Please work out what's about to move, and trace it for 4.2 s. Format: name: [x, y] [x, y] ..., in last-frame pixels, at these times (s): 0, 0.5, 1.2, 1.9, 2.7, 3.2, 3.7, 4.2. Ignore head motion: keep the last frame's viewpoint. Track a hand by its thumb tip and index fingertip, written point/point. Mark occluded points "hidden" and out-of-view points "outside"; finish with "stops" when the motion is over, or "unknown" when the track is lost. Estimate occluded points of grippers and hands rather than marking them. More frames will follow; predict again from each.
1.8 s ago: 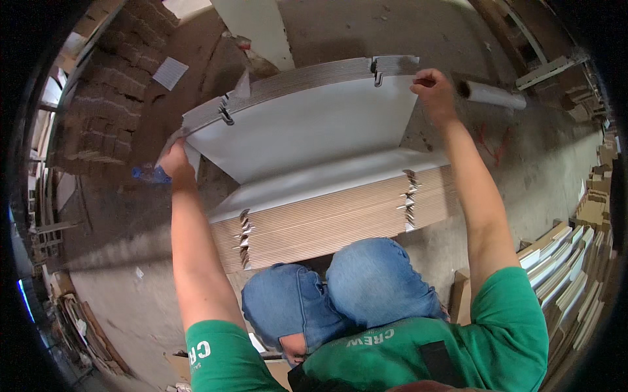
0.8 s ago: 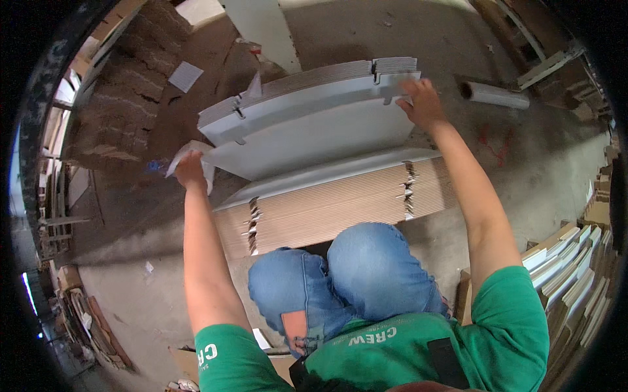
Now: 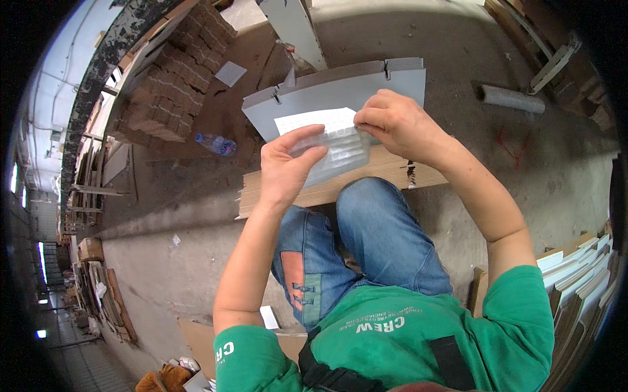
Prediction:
white sheet of number stickers: [326, 145] [330, 152] [221, 135] [246, 135] [227, 131] [342, 124] [353, 139] [351, 157]
white notched cardboard blank: [334, 98] [334, 98] [337, 113] hidden hidden hidden hidden hidden
white notched cardboard blank: hidden hidden hidden [340, 113] [343, 150] hidden hidden hidden
left hand: [325, 150]/[322, 130] [316, 141]/[313, 125] [237, 118]/[233, 124] [237, 118]/[236, 126] [235, 132]/[229, 131] [347, 148]/[333, 109] [352, 145]/[343, 125] [334, 142]/[334, 139]
right hand: [367, 128]/[362, 119] [363, 133]/[359, 128] [407, 86]/[411, 84] [406, 80]/[410, 72] [415, 122]/[428, 118] [375, 137]/[368, 99] [371, 137]/[368, 119] [377, 128]/[376, 128]

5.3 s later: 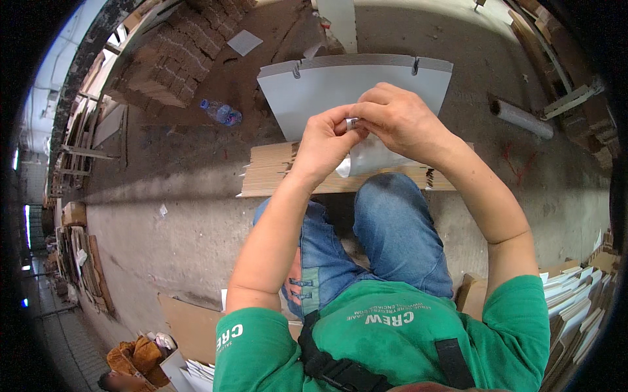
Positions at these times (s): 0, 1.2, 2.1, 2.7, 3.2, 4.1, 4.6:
white sheet of number stickers: [365, 152] [233, 107] [247, 114] [255, 106] [254, 104] [254, 103] [251, 112]
white notched cardboard blank: hidden hidden hidden hidden hidden [356, 101] [359, 133]
left hand: [364, 133]/[366, 114] [215, 98]/[218, 89] [254, 93]/[252, 93] [253, 85]/[248, 88] [254, 81]/[250, 86] [253, 80]/[247, 83] [245, 107]/[237, 102]
right hand: [370, 124]/[359, 115] [431, 87]/[432, 84] [450, 76]/[453, 75] [451, 82]/[460, 85] [435, 80]/[440, 76] [431, 83]/[433, 76] [454, 89]/[458, 93]

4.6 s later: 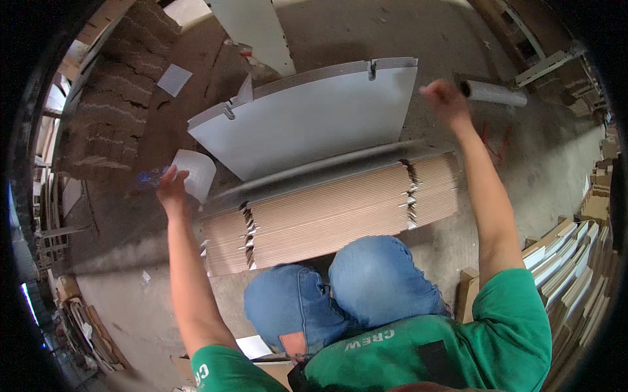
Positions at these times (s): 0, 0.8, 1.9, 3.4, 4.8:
white sheet of number stickers: [194, 173] [346, 239] [177, 148] [185, 151] [191, 154]
left hand: [185, 171]/[176, 166] [341, 231]/[338, 202] [186, 134]/[184, 141] [188, 130]/[187, 138] [188, 133]/[183, 133]
right hand: [422, 91]/[427, 94] [373, 218]/[366, 209] [388, 82]/[393, 81] [397, 78]/[400, 70] [399, 76]/[407, 69]

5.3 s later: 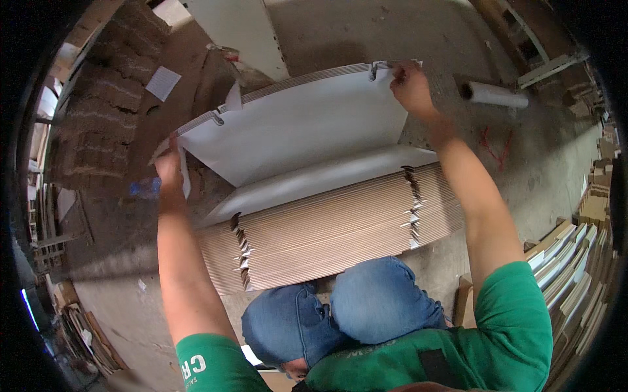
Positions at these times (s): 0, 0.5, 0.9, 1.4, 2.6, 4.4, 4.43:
white sheet of number stickers: [181, 165] [190, 176] [214, 192] [337, 267] [190, 165] [232, 307] [240, 311]
white notched cardboard blank: [304, 127] [309, 138] [326, 190] hidden hidden hidden hidden
white notched cardboard blank: hidden [340, 194] [340, 194] [340, 194] [303, 126] hidden hidden
left hand: [178, 136]/[175, 148] [180, 154]/[178, 154] [206, 200]/[187, 178] [326, 270]/[317, 236] [179, 135]/[178, 143] [304, 316]/[272, 322] [304, 318]/[274, 322]
right hand: [395, 80]/[398, 70] [407, 88]/[415, 74] [423, 151]/[430, 146] [398, 233]/[392, 223] [392, 87]/[399, 81] [404, 195]/[405, 180] [401, 193]/[401, 179]

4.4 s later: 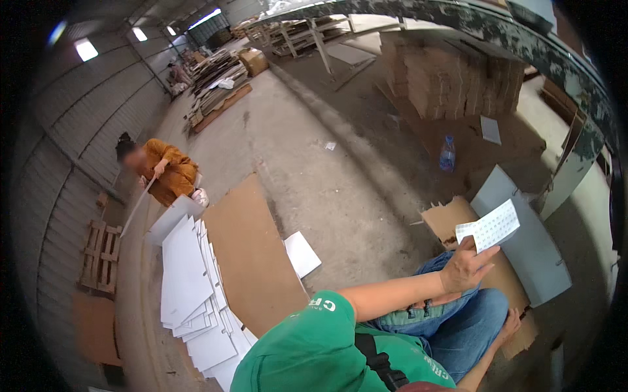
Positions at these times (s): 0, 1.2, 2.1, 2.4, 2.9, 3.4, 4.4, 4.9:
white sheet of number stickers: [491, 226] [508, 288] [507, 298] [509, 298] [508, 289] [500, 287] [499, 217] [450, 142]
left hand: [488, 262]/[496, 243] [498, 299]/[515, 275] [509, 279]/[514, 275] [509, 278]/[510, 275] [508, 279]/[516, 264] [506, 276]/[518, 261] [494, 196]/[494, 178] [464, 153]/[461, 147]
right hand: [505, 311]/[512, 306] [513, 306]/[532, 284] [526, 300]/[526, 299] [529, 298]/[528, 298] [522, 288]/[535, 273] [513, 277]/[516, 272] [567, 275]/[564, 271] [551, 283]/[553, 283]

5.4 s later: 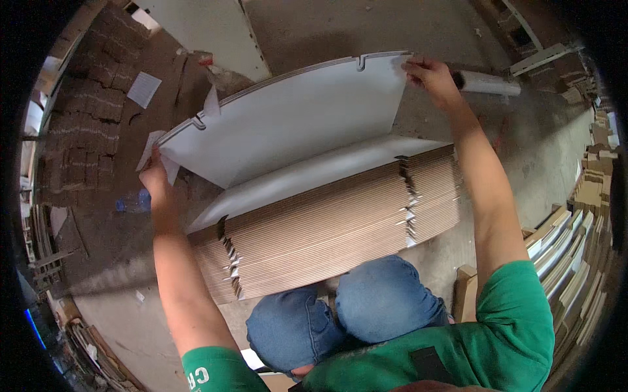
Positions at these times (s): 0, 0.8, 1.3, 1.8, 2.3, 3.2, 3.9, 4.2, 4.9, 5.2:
white sheet of number stickers: [160, 158] [173, 173] [170, 166] [175, 174] [168, 167] [267, 295] [278, 256] [296, 245] [149, 325] [159, 274]
thick stack of cardboard blanks: [322, 225] [322, 225] [322, 225] [322, 225] [322, 225] [322, 225] [322, 225] [322, 225] [309, 223] [309, 212]
left hand: [155, 146]/[159, 146] [157, 141]/[160, 147] [159, 143]/[157, 144] [156, 145]/[158, 149] [158, 141]/[158, 145] [261, 285]/[227, 249] [305, 287]/[276, 257] [308, 286]/[285, 258] [182, 316]/[161, 319] [192, 262]/[167, 270]
right hand: [407, 65]/[407, 65] [389, 65]/[393, 53] [414, 61]/[418, 62] [389, 65]/[391, 58] [401, 60]/[410, 53] [306, 282]/[298, 280] [374, 88]/[374, 82] [380, 59]/[375, 50] [411, 230]/[410, 215] [406, 214]/[409, 200]

